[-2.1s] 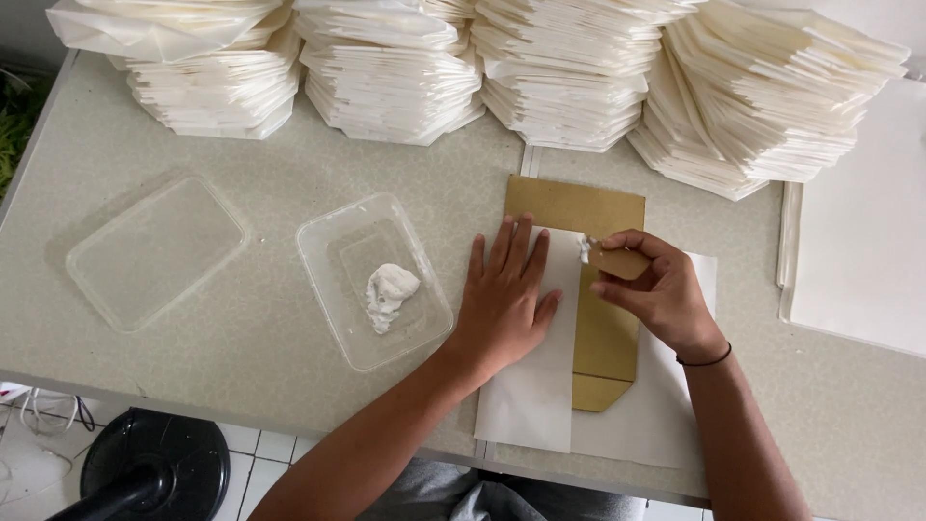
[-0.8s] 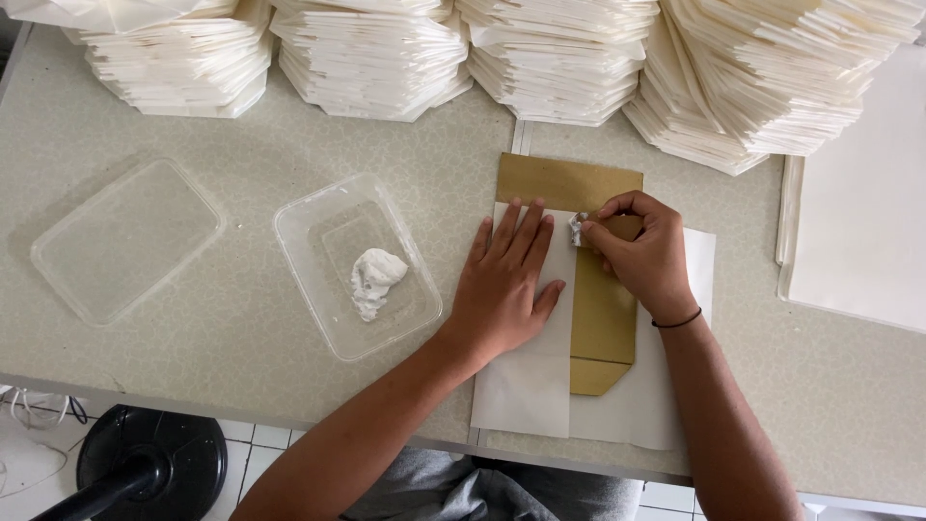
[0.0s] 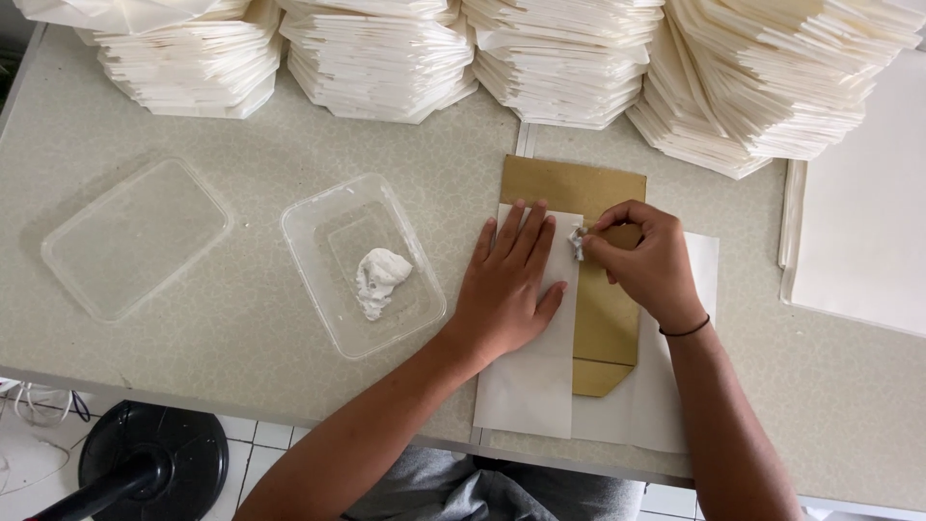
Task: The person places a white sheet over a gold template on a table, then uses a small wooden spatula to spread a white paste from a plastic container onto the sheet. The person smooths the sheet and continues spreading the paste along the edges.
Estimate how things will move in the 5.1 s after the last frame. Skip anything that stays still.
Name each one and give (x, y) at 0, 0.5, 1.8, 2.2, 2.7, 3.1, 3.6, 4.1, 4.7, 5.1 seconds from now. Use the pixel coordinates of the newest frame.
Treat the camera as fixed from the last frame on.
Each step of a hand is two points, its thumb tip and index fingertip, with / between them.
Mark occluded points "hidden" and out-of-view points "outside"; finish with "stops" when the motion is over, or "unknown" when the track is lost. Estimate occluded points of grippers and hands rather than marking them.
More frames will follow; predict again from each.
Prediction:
small brown cardboard spatula: (611, 239) (616, 249) (631, 237) (628, 221) (608, 210) (586, 214) (580, 239) (570, 252) (572, 273) (617, 243)
left hand: (560, 286)/(551, 224) (544, 277)/(552, 225) (531, 271)/(540, 223) (526, 263)/(539, 223) (528, 262)/(539, 224) (530, 266)/(540, 222) (530, 262)/(538, 219) (530, 262)/(536, 219) (520, 256)/(537, 218) (516, 251)/(534, 215)
right hand: (587, 240)/(600, 233) (592, 250)/(603, 244) (624, 251)/(617, 228) (610, 234)/(610, 215) (599, 220)/(590, 204) (584, 213)/(570, 203) (583, 238)/(565, 232) (574, 251)/(554, 246) (574, 275)/(556, 267) (607, 252)/(594, 238)

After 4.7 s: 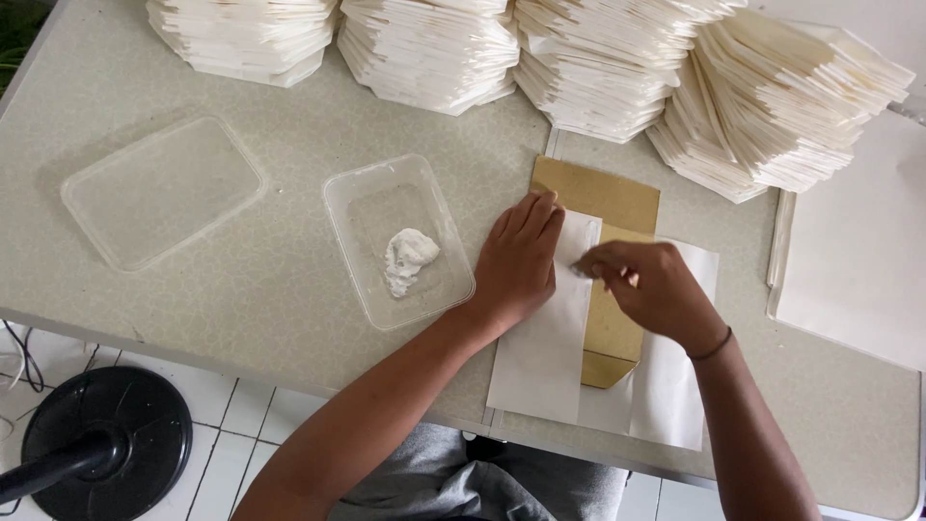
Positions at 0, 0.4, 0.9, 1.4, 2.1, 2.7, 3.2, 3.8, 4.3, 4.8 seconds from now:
small brown cardboard spatula: (593, 268) (641, 242) (606, 222) (582, 319) (614, 215) (616, 207) (609, 212) (607, 209) (594, 255) (578, 368)
right hand: (595, 269)/(578, 260) (631, 249)/(619, 236) (606, 222)/(594, 213) (583, 321)/(563, 312) (610, 215)/(598, 207) (616, 209)/(601, 202) (610, 213)/(595, 204) (608, 210)/(596, 201) (598, 254)/(580, 245) (575, 373)/(557, 366)

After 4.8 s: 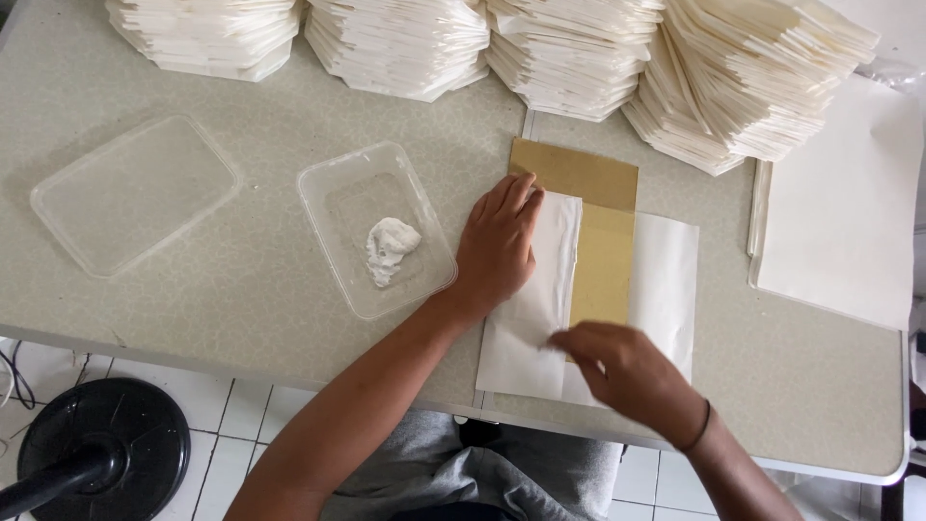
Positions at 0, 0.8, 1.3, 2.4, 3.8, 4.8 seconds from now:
small brown cardboard spatula: (564, 346) (633, 339) (614, 361) (581, 355) (588, 399) (619, 213)
right hand: (562, 350)/(543, 345) (636, 345)/(617, 339) (609, 379)/(620, 369) (559, 357)/(564, 355) (565, 396)/(571, 407) (620, 219)/(614, 214)

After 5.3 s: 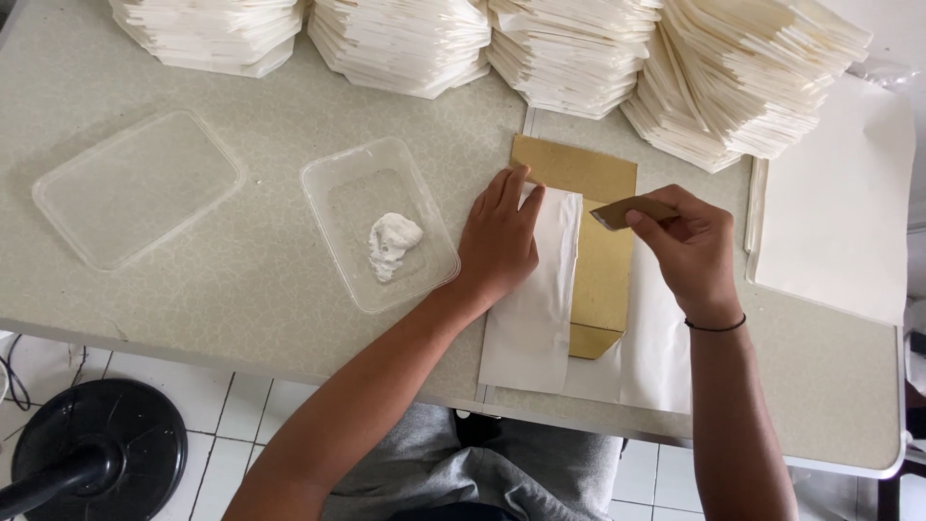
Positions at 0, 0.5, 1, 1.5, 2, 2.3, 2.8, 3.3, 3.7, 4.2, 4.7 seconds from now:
small brown cardboard spatula: (631, 213) (584, 188) (557, 193) (557, 212) (549, 253) (552, 295) (551, 376) (658, 421) (611, 397) (597, 399) (575, 373)
right hand: (626, 212)/(623, 206) (582, 189)/(572, 182) (568, 193)/(566, 196) (574, 208)/(562, 206) (575, 245)/(558, 245) (583, 288)/(559, 286) (579, 362)/(549, 360) (648, 433)/(662, 429) (608, 407)/(631, 364) (618, 430)/(604, 399) (576, 377)/(587, 380)

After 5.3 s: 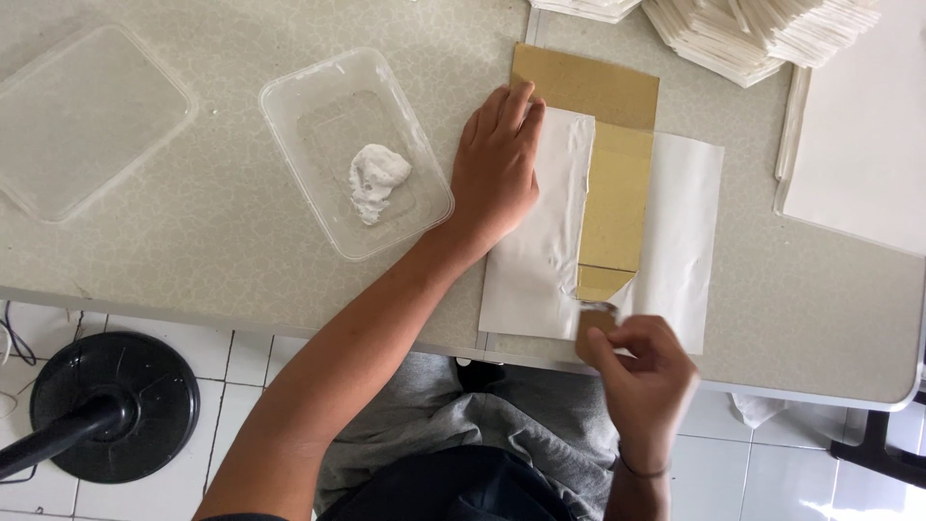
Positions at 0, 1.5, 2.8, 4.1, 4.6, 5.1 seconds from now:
small brown cardboard spatula: (595, 330) (572, 343) (577, 285) (642, 134) (623, 108) (629, 119)
right hand: (594, 333)/(604, 343) (575, 346)/(584, 358) (579, 287)/(584, 288) (652, 151)/(660, 130) (629, 112)/(631, 96) (634, 120)/(632, 115)

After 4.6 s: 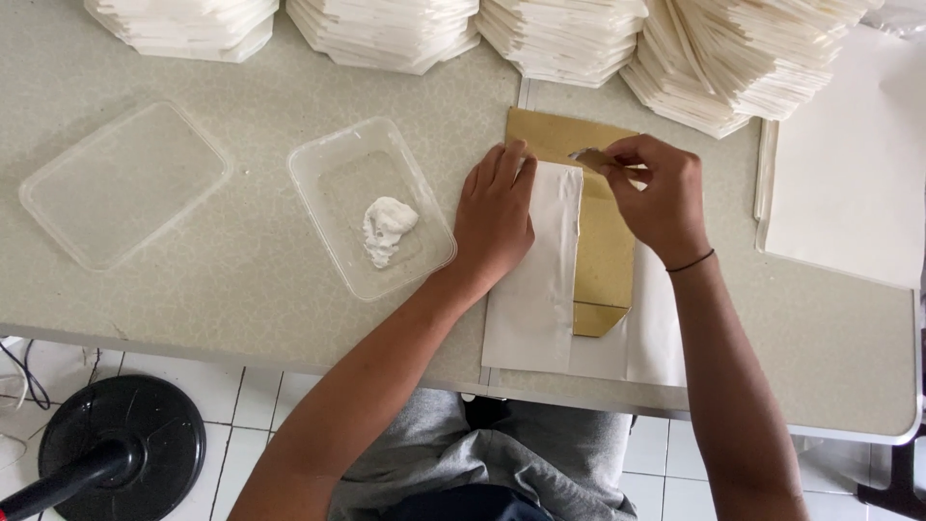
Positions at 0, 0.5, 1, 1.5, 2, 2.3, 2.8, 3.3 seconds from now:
small brown cardboard spatula: (605, 164) (610, 173) (606, 172) (594, 163) (535, 183) (420, 216) (405, 201) (416, 210)
left hand: (517, 204)/(529, 165) (518, 205)/(530, 164) (518, 204)/(531, 163) (518, 204)/(530, 163) (525, 196)/(532, 160) (521, 185)/(522, 147) (523, 188)/(520, 138) (519, 201)/(531, 162)
right hand: (607, 169)/(608, 155) (613, 176)/(610, 172) (609, 176)/(603, 169) (593, 169)/(599, 159) (542, 188)/(557, 166) (418, 222)/(409, 212) (398, 201)/(392, 177) (713, 303)/(752, 284)

